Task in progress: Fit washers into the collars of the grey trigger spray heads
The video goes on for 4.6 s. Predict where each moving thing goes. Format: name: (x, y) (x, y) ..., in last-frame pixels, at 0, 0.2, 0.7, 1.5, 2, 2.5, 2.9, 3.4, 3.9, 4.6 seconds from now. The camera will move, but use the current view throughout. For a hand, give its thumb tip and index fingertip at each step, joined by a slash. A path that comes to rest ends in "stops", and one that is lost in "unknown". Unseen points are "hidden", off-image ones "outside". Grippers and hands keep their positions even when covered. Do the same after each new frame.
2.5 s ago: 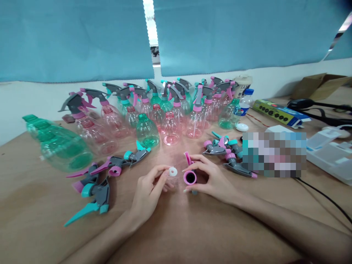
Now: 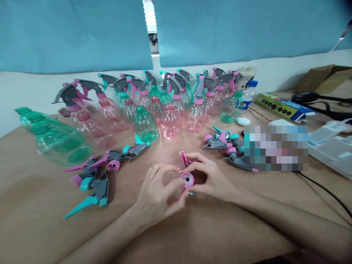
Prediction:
grey spray head with pink collar and trigger: (187, 175) (188, 174) (187, 175) (188, 175) (188, 174) (187, 173) (197, 162) (247, 137) (239, 144) hidden
small white washer: (188, 180) (189, 179) (187, 180) (188, 179) (188, 179) (187, 177) (195, 166) (243, 138) hidden hidden
left hand: (182, 189)/(186, 183) (185, 190)/(188, 176) (183, 194)/(190, 188) (184, 190)/(189, 181) (184, 190)/(188, 180) (178, 185)/(184, 179) (175, 177)/(179, 176) (185, 180)/(189, 180) (190, 172)/(193, 171) (73, 178)/(80, 174)
right hand: (185, 190)/(183, 176) (185, 188)/(184, 175) (185, 189)/(184, 178) (185, 188)/(183, 177) (185, 188)/(183, 177) (184, 188)/(183, 174) (190, 177)/(192, 164) (236, 149)/(235, 133) (230, 153)/(224, 137) (174, 181)/(172, 176)

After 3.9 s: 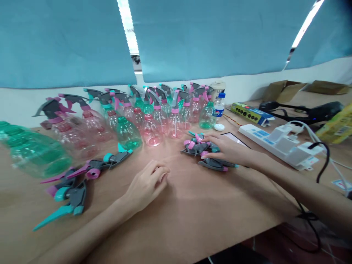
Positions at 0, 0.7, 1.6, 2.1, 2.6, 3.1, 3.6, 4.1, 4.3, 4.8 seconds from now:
grey spray head with teal collar and trigger: (74, 199) (74, 199) (71, 218) (110, 214) (158, 198) (162, 203) (161, 205) (163, 204) (163, 202) (163, 194)
small white washer: hidden hidden hidden (109, 201) (154, 187) (154, 196) (153, 197) (152, 197) (152, 198) (137, 179)
left hand: (165, 176)/(169, 175) (48, 189)/(57, 186) (58, 224)/(63, 210) (108, 213)/(107, 200) (152, 194)/(156, 186) (152, 201)/(150, 197) (152, 202)/(151, 199) (148, 200)/(154, 199) (149, 195)/(153, 197) (132, 183)/(134, 181)
right hand: (203, 156)/(199, 143) (153, 186)/(151, 181) (61, 230)/(63, 205) (107, 216)/(106, 199) (153, 198)/(150, 184) (146, 216)/(151, 198) (147, 213)/(148, 196) (149, 215)/(151, 199) (148, 214)/(150, 199) (152, 201)/(155, 186)

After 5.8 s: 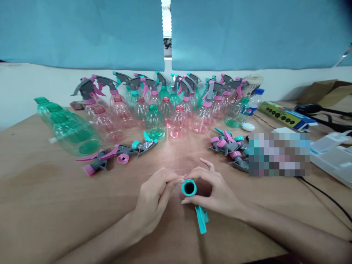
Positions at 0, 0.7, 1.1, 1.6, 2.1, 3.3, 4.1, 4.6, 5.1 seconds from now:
grey spray head with teal collar and trigger: (194, 197) (193, 199) (195, 198) (196, 188) (208, 164) (187, 177) (188, 182) stops
small white washer: (181, 180) (184, 177) (191, 188) (187, 182) (180, 172) (180, 173) (189, 185) stops
left hand: (173, 182)/(183, 184) (175, 182)/(183, 181) (182, 191)/(190, 191) (176, 183)/(183, 184) (171, 176)/(181, 175) (178, 179)/(178, 181) (187, 201)/(193, 194) (190, 210)/(194, 195) (188, 201)/(191, 185)
right hand: (182, 207)/(186, 186) (183, 208)/(185, 187) (184, 208)/(185, 187) (188, 193)/(184, 174) (203, 160)/(210, 154) (187, 189)/(185, 179) (188, 193)/(187, 183) stops

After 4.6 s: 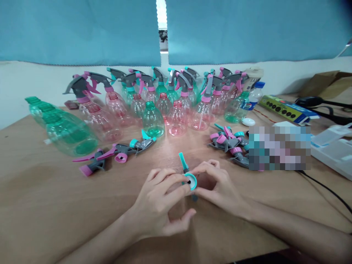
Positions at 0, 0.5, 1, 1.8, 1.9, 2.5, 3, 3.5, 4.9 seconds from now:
grey spray head with teal collar and trigger: (189, 178) (188, 179) (188, 182) (187, 184) (188, 184) (188, 180) (186, 180) (240, 136) (235, 141)
small white washer: (190, 182) (188, 184) (188, 186) (187, 188) (189, 188) (189, 185) (187, 185) (239, 137) (235, 142)
left hand: (190, 207)/(194, 193) (188, 199)/(191, 182) (185, 197)/(190, 189) (191, 205)/(189, 191) (192, 210)/(192, 194) (187, 204)/(192, 191) (184, 199)/(191, 189) (168, 171)/(176, 169) (146, 150)/(136, 144)
right hand: (188, 191)/(189, 180) (189, 189)/(189, 182) (189, 192)/(188, 184) (188, 196)/(188, 186) (188, 196)/(188, 185) (189, 192)/(188, 183) (187, 192)/(187, 182) (236, 145)/(237, 137) (157, 158)/(153, 155)

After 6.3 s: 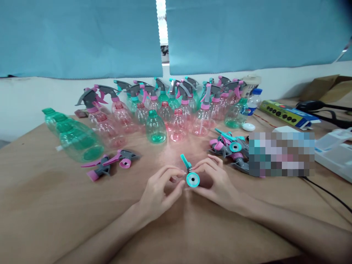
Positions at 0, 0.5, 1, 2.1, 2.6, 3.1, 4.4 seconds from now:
grey spray head with teal collar and trigger: (191, 175) (192, 177) (192, 176) (193, 173) (195, 166) (194, 168) (187, 178)
small white washer: (193, 180) (193, 181) (192, 181) (191, 183) (183, 177) (177, 172) (187, 182)
left hand: (182, 183)/(187, 178) (189, 195)/(194, 181) (190, 189)/(193, 180) (186, 185)/(190, 190) (173, 169)/(171, 173) (177, 173)/(179, 173) (186, 183)/(189, 179)
right hand: (189, 186)/(193, 179) (190, 187)/(193, 180) (191, 185)/(195, 181) (191, 181)/(196, 176) (191, 178)/(195, 169) (192, 178)/(193, 170) (189, 190)/(184, 177)

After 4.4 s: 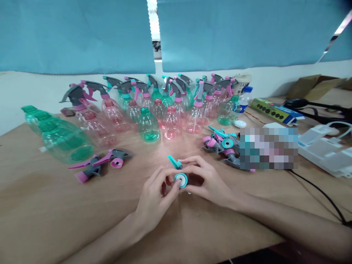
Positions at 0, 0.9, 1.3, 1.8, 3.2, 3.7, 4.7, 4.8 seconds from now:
grey spray head with teal collar and trigger: (180, 175) (184, 173) (185, 173) (183, 175) (184, 178) (231, 154) (242, 140) (239, 140)
small white washer: (180, 180) (184, 177) (185, 177) (183, 180) (184, 182) (228, 157) (241, 139) (238, 139)
left hand: (180, 181)/(182, 177) (187, 197)/(187, 186) (189, 201)/(189, 186) (179, 190)/(182, 181) (182, 194)/(184, 187) (193, 188)/(197, 174) (208, 161)/(208, 154) (206, 160)/(205, 154)
right hand: (182, 188)/(177, 175) (184, 184)/(180, 173) (184, 185)/(180, 174) (184, 186)/(179, 174) (184, 191)/(179, 176) (227, 166)/(225, 152) (234, 150)/(237, 139) (232, 150)/(233, 136)

